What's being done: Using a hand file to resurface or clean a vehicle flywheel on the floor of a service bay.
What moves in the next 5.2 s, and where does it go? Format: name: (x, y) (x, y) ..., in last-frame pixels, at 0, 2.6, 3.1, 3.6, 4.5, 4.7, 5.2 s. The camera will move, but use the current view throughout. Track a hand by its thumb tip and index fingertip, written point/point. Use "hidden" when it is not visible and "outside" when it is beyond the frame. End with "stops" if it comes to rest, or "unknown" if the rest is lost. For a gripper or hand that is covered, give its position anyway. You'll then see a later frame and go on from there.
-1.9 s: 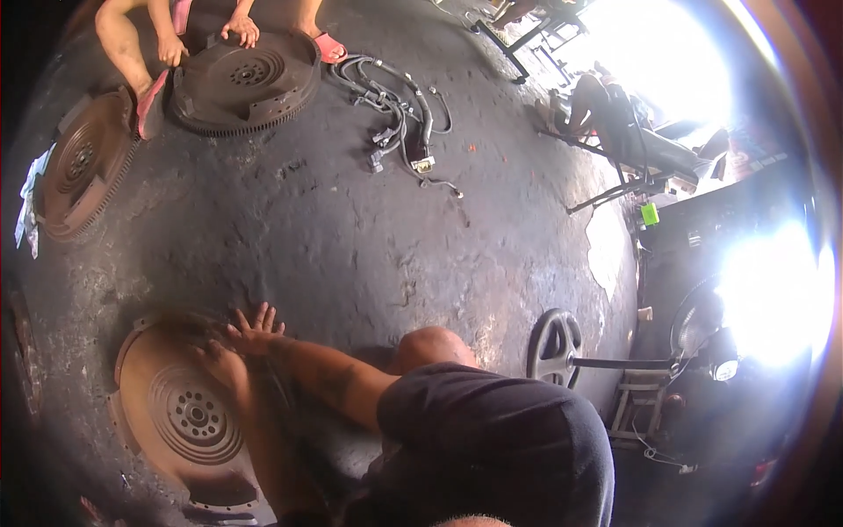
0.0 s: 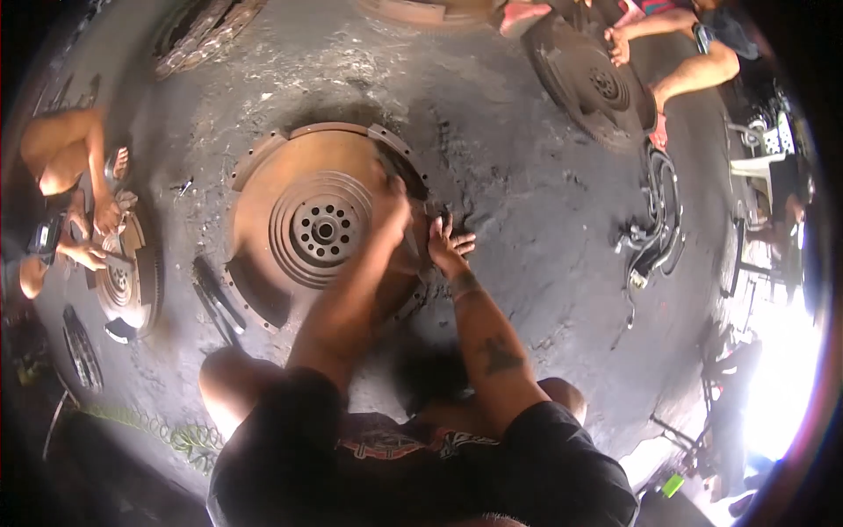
flat metal hand file: (394, 192) (341, 176) (343, 199) (343, 190) (343, 190) (342, 190) (342, 202)
left hand: (396, 181)/(375, 168) (363, 177)/(338, 159) (366, 202)/(352, 180) (349, 194)/(340, 168) (348, 202)/(340, 170) (350, 208)/(342, 171) (354, 207)/(348, 184)
right hand: (428, 220)/(447, 217) (406, 220)/(423, 215) (429, 212)/(447, 215) (417, 211)/(435, 212) (407, 227)/(431, 211) (409, 225)/(427, 213) (401, 226)/(426, 217)

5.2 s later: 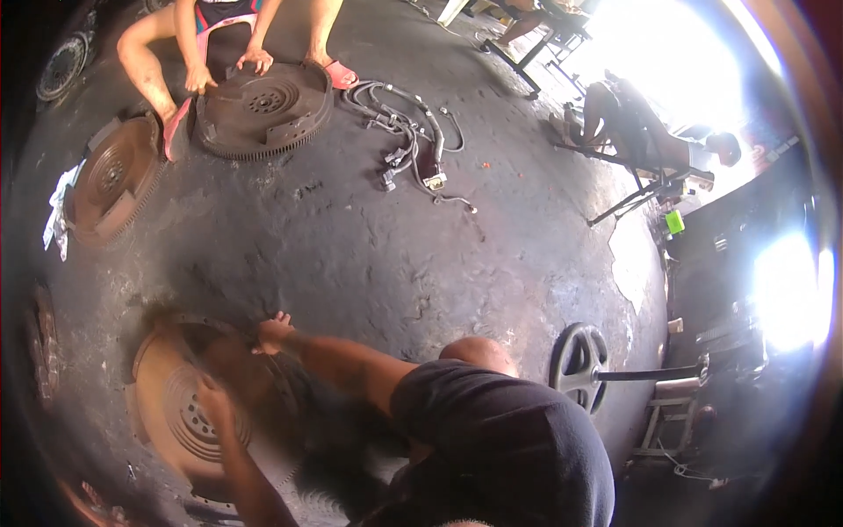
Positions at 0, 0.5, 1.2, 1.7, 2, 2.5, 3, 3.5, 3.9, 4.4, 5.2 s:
flat metal hand file: (204, 378) (187, 372) (218, 372) (189, 385) (190, 351) (200, 364) (249, 361) (215, 360) (236, 372) (233, 375) (239, 344)
left hand: (212, 374)/(196, 363) (203, 373)/(192, 371) (220, 370)/(210, 363) (211, 381)/(199, 370) (214, 362)/(196, 351) (216, 378)/(189, 367) (259, 363)/(238, 356) (235, 376)/(216, 363) (245, 388)/(226, 362) (240, 391)/(233, 359) (251, 371)/(242, 343)
right hand: (253, 352)/(265, 327) (259, 350)/(269, 326) (265, 347)/(271, 322) (255, 346)/(264, 306) (263, 322)/(271, 299) (260, 327)/(269, 312) (273, 327)/(276, 317) (261, 331)/(267, 322) (261, 328)/(266, 324) (278, 347)/(289, 328) (306, 349)/(314, 323)

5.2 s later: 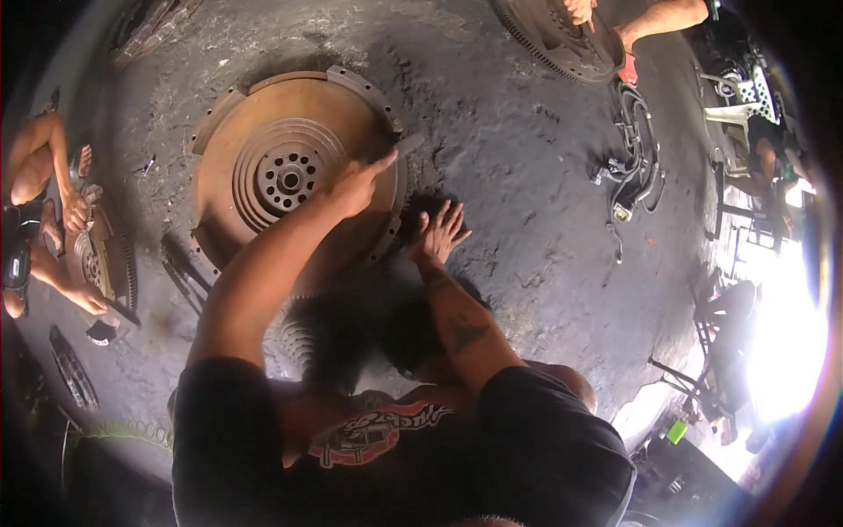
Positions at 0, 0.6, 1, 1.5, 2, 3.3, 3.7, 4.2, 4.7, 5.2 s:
flat metal hand file: (393, 153) (375, 185) (343, 184) (324, 216) (317, 225) (349, 175) (340, 187) (332, 162) (291, 176) (329, 137)
left hand: (374, 182)/(398, 155) (355, 207)/(379, 176) (337, 200)/(347, 170) (310, 242)/(322, 209) (322, 235)/(320, 207) (343, 184)/(327, 156) (344, 196)/(331, 166) (336, 183)/(324, 152) (304, 182)/(290, 167) (339, 151)/(327, 129)
right hand: (428, 213)/(452, 201) (426, 198)/(470, 188) (424, 204)/(473, 186) (430, 205)/(480, 176) (428, 208)/(475, 175) (442, 216)/(492, 181) (435, 216)/(486, 180) (436, 215)/(487, 179) (409, 214)/(458, 183) (429, 209)/(474, 177)

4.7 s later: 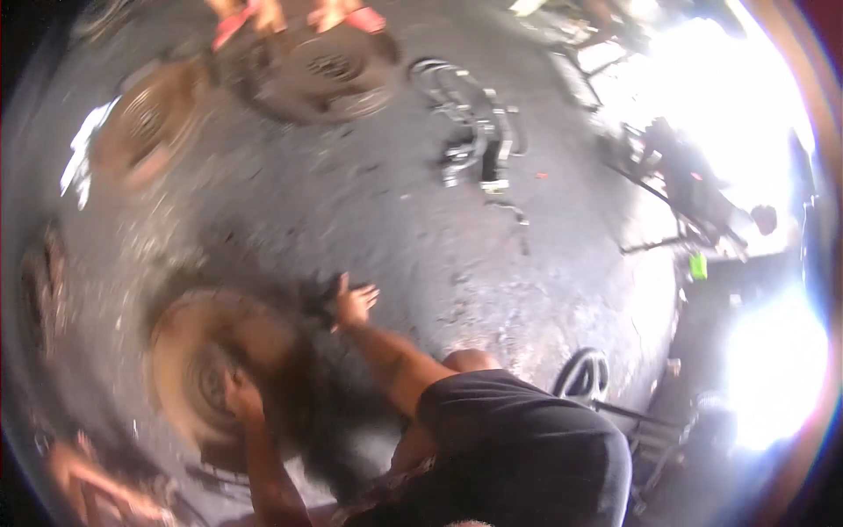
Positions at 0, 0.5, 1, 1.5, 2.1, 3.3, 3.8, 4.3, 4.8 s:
flat metal hand file: (230, 372) (230, 330) (226, 331) (228, 334) (223, 350) (288, 331) (234, 352) (233, 359) (204, 333)
left hand: (242, 370)/(224, 364) (245, 336)/(225, 325) (239, 342)/(218, 325) (234, 343)/(214, 327) (233, 353)/(215, 347) (260, 383)/(252, 380) (249, 360)/(224, 352) (238, 356)/(211, 355) (228, 339)/(201, 328)
right hand: (333, 328)/(352, 275) (344, 317)/(358, 263) (344, 317)/(358, 265) (342, 317)/(359, 264) (344, 315)/(359, 261) (336, 322)/(349, 265) (351, 311)/(368, 252) (352, 311)/(369, 253) (345, 314)/(363, 257)

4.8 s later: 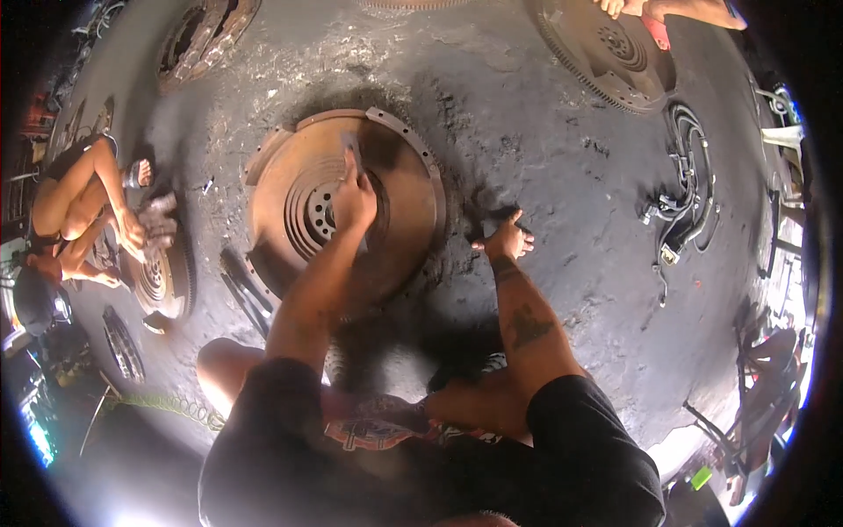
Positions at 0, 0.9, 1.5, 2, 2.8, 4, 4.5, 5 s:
flat metal hand file: (353, 161) (362, 110) (351, 143) (305, 131) (315, 130) (354, 102) (342, 106) (333, 109)
left hand: (370, 182)/(354, 155) (370, 127)/(356, 108) (345, 161)/(339, 133) (312, 144)/(312, 128) (319, 152)/(319, 130) (356, 123)/(349, 94) (344, 124)/(338, 101) (338, 115)/(332, 101)
right hand: (478, 245)/(529, 214) (482, 249)/(534, 218) (481, 253)/(531, 219) (482, 253)/(534, 220) (480, 251)/(531, 220) (482, 254)/(535, 221) (473, 251)/(524, 218) (498, 225)/(519, 216)

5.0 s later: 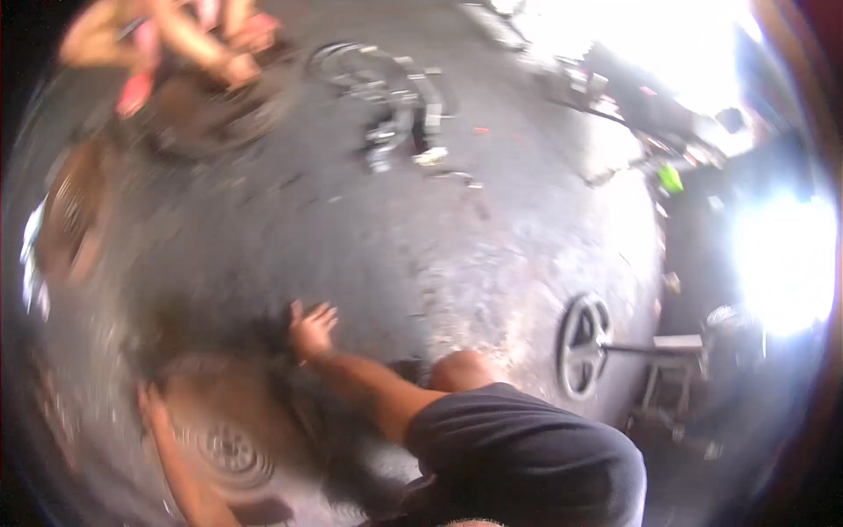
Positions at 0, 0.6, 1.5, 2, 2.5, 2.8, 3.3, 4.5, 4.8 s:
flat metal hand file: (145, 386) (169, 383) (189, 381) (231, 374) (237, 323) (214, 372) (183, 369) (197, 373) (187, 388)
left hand: (150, 386)/(139, 381) (175, 379)/(163, 380) (195, 375)/(188, 383) (218, 367)/(206, 371) (213, 376)/(205, 376) (217, 370)/(192, 383) (207, 363)/(184, 370) (197, 367)/(192, 367) (200, 379)/(176, 384)
right hand: (302, 323)/(304, 300) (311, 326)/(310, 288) (307, 352)/(306, 292) (310, 349)/(311, 286) (302, 347)/(310, 289) (317, 343)/(311, 280) (321, 339)/(315, 276) (312, 348)/(313, 286) (313, 350)/(307, 288)

